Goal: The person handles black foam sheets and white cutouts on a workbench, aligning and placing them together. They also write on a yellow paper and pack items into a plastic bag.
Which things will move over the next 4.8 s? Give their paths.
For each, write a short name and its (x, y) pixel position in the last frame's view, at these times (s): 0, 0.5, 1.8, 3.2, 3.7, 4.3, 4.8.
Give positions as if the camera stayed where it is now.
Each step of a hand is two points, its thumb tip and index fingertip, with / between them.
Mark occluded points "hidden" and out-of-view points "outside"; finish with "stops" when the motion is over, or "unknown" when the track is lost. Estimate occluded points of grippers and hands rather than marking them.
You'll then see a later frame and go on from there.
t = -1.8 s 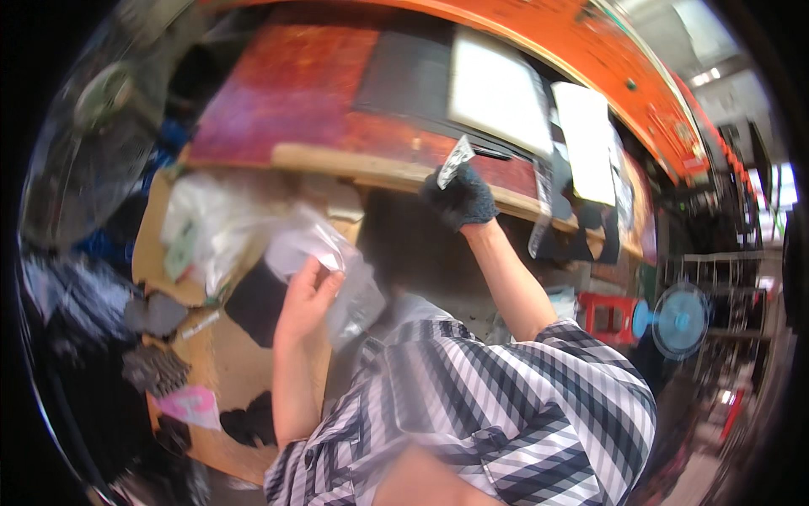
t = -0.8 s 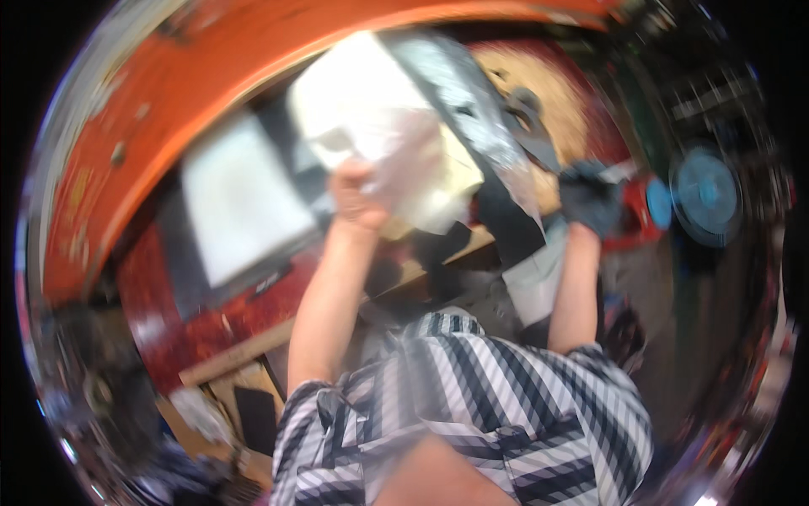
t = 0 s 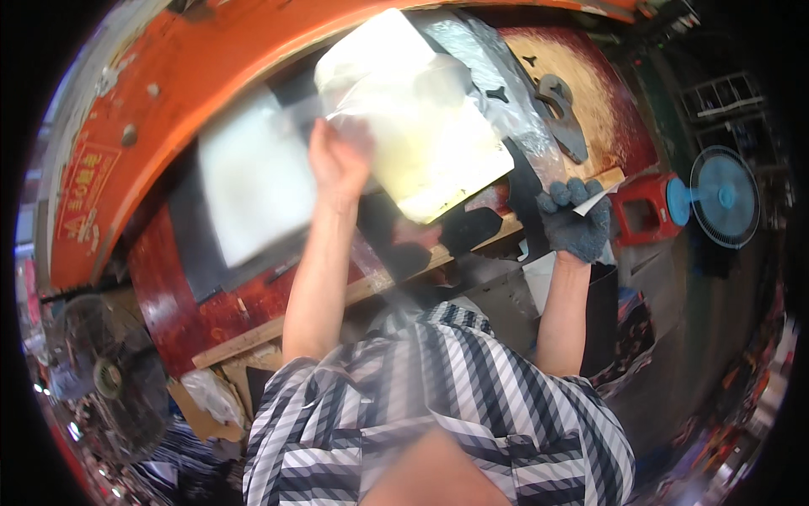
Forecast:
clear plastic bag: (398, 108) (387, 134) (395, 151) (469, 166) (473, 176) (474, 171) (450, 164)
small handwritten paper label: (594, 200) (492, 122) (475, 123) (508, 149) (477, 169) (471, 170) (465, 170)
left hand: (323, 123)/(344, 114) (361, 142)/(317, 122) (466, 206)/(460, 174) (452, 190)/(452, 179) (440, 183)/(446, 163) (438, 168)/(439, 145) (384, 111)/(376, 109)
right hand: (598, 204)/(589, 191) (493, 127)/(483, 117) (484, 128)/(473, 116) (518, 144)/(511, 137) (470, 165)/(488, 164) (490, 156)/(486, 143) (519, 167)/(505, 157)

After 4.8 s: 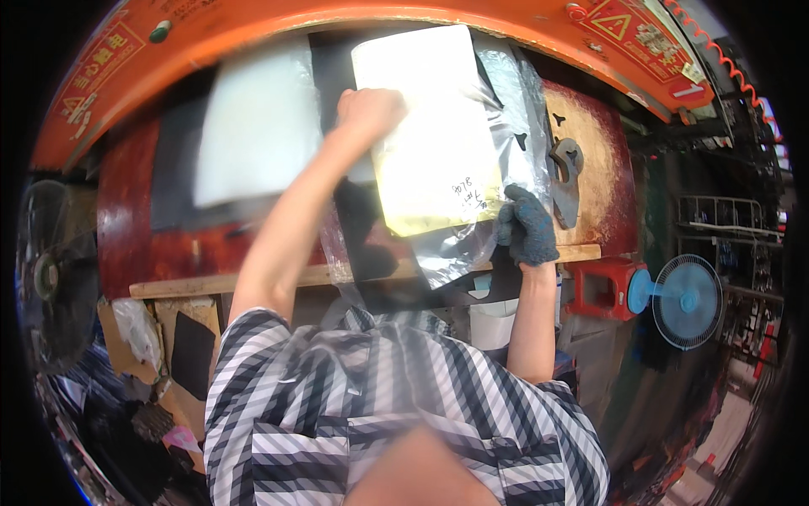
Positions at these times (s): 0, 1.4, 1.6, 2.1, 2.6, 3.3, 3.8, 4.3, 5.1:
clear plastic bag: (455, 183) (269, 504) (342, 502) (434, 442) (402, 449) (385, 436) (377, 441) (351, 485) (318, 497)
stack of black cut pieces: (221, 451) (221, 451) (221, 451) (221, 451) (314, 408) (322, 405) (335, 410) (257, 356) (370, 460)
left hand: (403, 114)/(395, 110) outside outside (468, 456)/(464, 456) (360, 462)/(359, 460) (359, 456)/(357, 447) (351, 457)/(348, 451) outside/(333, 505) (315, 505)/(310, 504)
right hand: (522, 203)/(510, 190) (225, 479)/(226, 476) (322, 501)/(319, 496) (332, 452)/(319, 441) (335, 444)/(308, 430) (331, 449)/(334, 441) (312, 456)/(328, 458) (247, 435)/(238, 429) (360, 497)/(357, 496)

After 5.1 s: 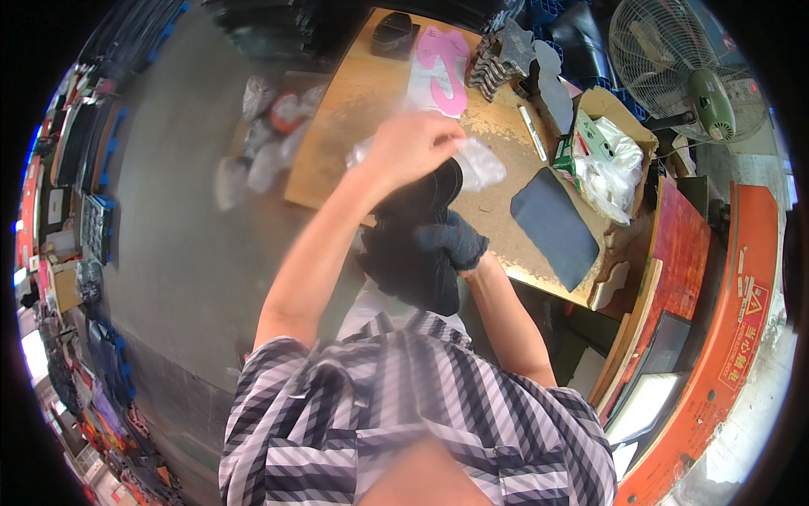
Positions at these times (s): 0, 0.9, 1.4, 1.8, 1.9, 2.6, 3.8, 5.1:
clear plastic bag: (461, 162) (447, 178) (467, 192) (437, 184) (443, 185) (453, 199) (430, 198) (440, 192)
stack of black cut pieces: (415, 234) (453, 201) (482, 191) (450, 175) (447, 175) (436, 185) stops
left hand: (454, 145)/(451, 133) (406, 208)/(409, 209) (458, 263)/(458, 255) (423, 263)/(427, 252) (414, 245)/(418, 238) (410, 168)/(409, 162) (454, 210)/(458, 224) (413, 184)/(424, 182)
right hand: (430, 227)/(405, 197) (453, 185)/(447, 172) (457, 173)/(449, 161) (428, 187)/(436, 167) (430, 197)/(438, 179) (471, 287)/(465, 257) (456, 209)/(452, 203) (499, 178)/(492, 178)

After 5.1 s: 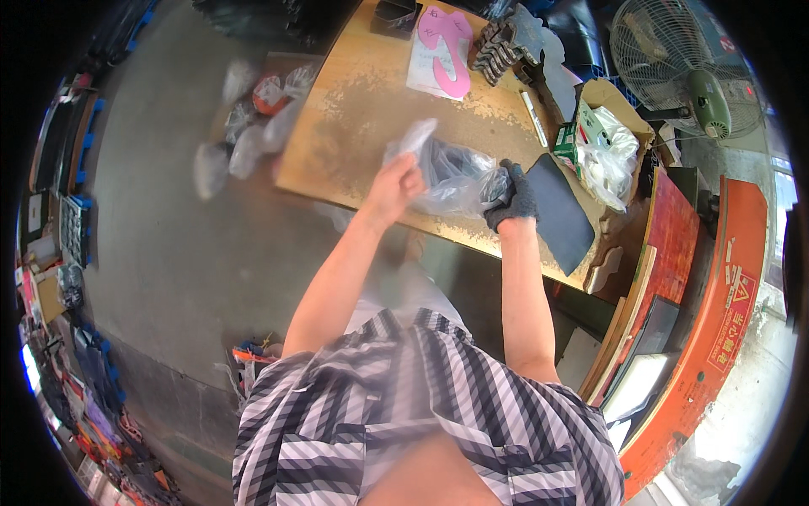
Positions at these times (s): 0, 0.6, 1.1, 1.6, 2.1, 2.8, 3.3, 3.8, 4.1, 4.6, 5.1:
clear plastic bag: (449, 175) (434, 172) (431, 174) (430, 173) (427, 180) (441, 172) (446, 174) (437, 178) (431, 180) (440, 180) (436, 155)
stack of black cut pieces: (453, 177) (453, 177) (453, 177) (453, 177) (453, 177) (453, 177) (453, 177) (453, 177) (453, 177) (453, 177) (436, 150)
left hand: (423, 166)/(433, 164) (464, 189)/(459, 200) (466, 210)/(471, 196) (465, 172)/(459, 166) (386, 205)/(388, 204) (460, 216)/(467, 197) (474, 209)/(470, 203) (465, 200)/(473, 197) (455, 176)/(463, 169) (429, 205)/(443, 199) (407, 214)/(407, 204)
right hand: (508, 162)/(501, 161) (490, 176)/(499, 167) (487, 178)/(477, 174) (471, 185)/(458, 189) (476, 189)/(483, 191) (485, 213)/(476, 197) (483, 233)/(481, 226) (496, 200)/(491, 188) (464, 189)/(459, 180) (457, 196)/(456, 191) (461, 134)/(448, 131)

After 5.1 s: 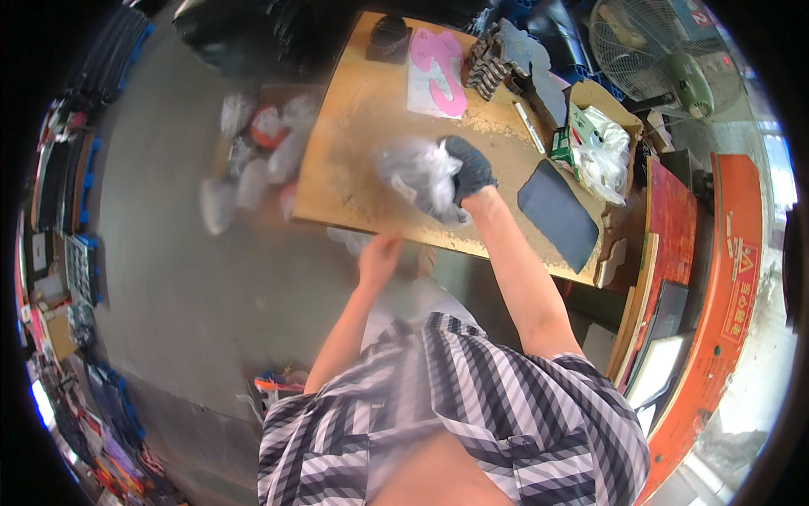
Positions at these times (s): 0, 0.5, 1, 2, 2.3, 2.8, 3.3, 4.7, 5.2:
clear plastic bag: (423, 177) (363, 123) stops
pad of pale yellow papers: (646, 419) (646, 419) (646, 419) (624, 421) (470, 352) (376, 252) hidden hidden hidden
stack of black cut pieces: (420, 175) (361, 130) stops
left hand: (398, 244)/(398, 233) (429, 262)/(433, 257) (567, 353)/(569, 350) (584, 412)/(603, 377) (451, 334)/(457, 302) (341, 221)/(341, 217) (336, 195)/(338, 193) (479, 319)/(481, 313) (383, 284)/(384, 279)
right hand: (441, 156)/(427, 155) (531, 260)/(526, 260) (614, 410)/(616, 407) (621, 420)/(630, 402) (491, 316)/(476, 311) (443, 296)/(442, 297) (458, 362)/(455, 368) (528, 387)/(528, 385) (481, 360)/(489, 349)

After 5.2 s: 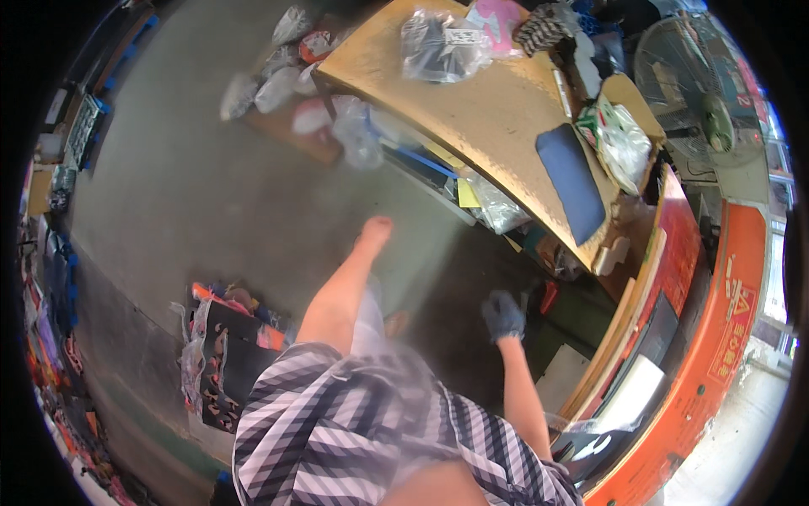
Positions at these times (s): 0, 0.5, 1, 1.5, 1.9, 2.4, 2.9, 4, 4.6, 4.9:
white and gray shaped cutout: hidden hidden outside (518, 501) (501, 490) outside outside (513, 503) stops
teal-handled scissors: hidden hidden hidden hidden hidden (662, 484) (662, 484) (625, 491) (530, 491) (520, 487)
left hand: (391, 226)/(392, 221) (371, 174)/(369, 177) (469, 283)/(470, 282) (590, 363)/(600, 360) (594, 358)/(600, 356) (616, 330)/(626, 331) (660, 429)/(668, 434) (643, 467)/(644, 462) (527, 481)/(532, 486) (518, 475)/(523, 483)
right hand: (484, 306)/(493, 297) (487, 183)/(491, 180) (559, 359)/(570, 357) (512, 500)/outside (499, 490)/(491, 492) outside outside (492, 494)/(506, 484) (496, 493)/(507, 479) (501, 488)/(511, 486)

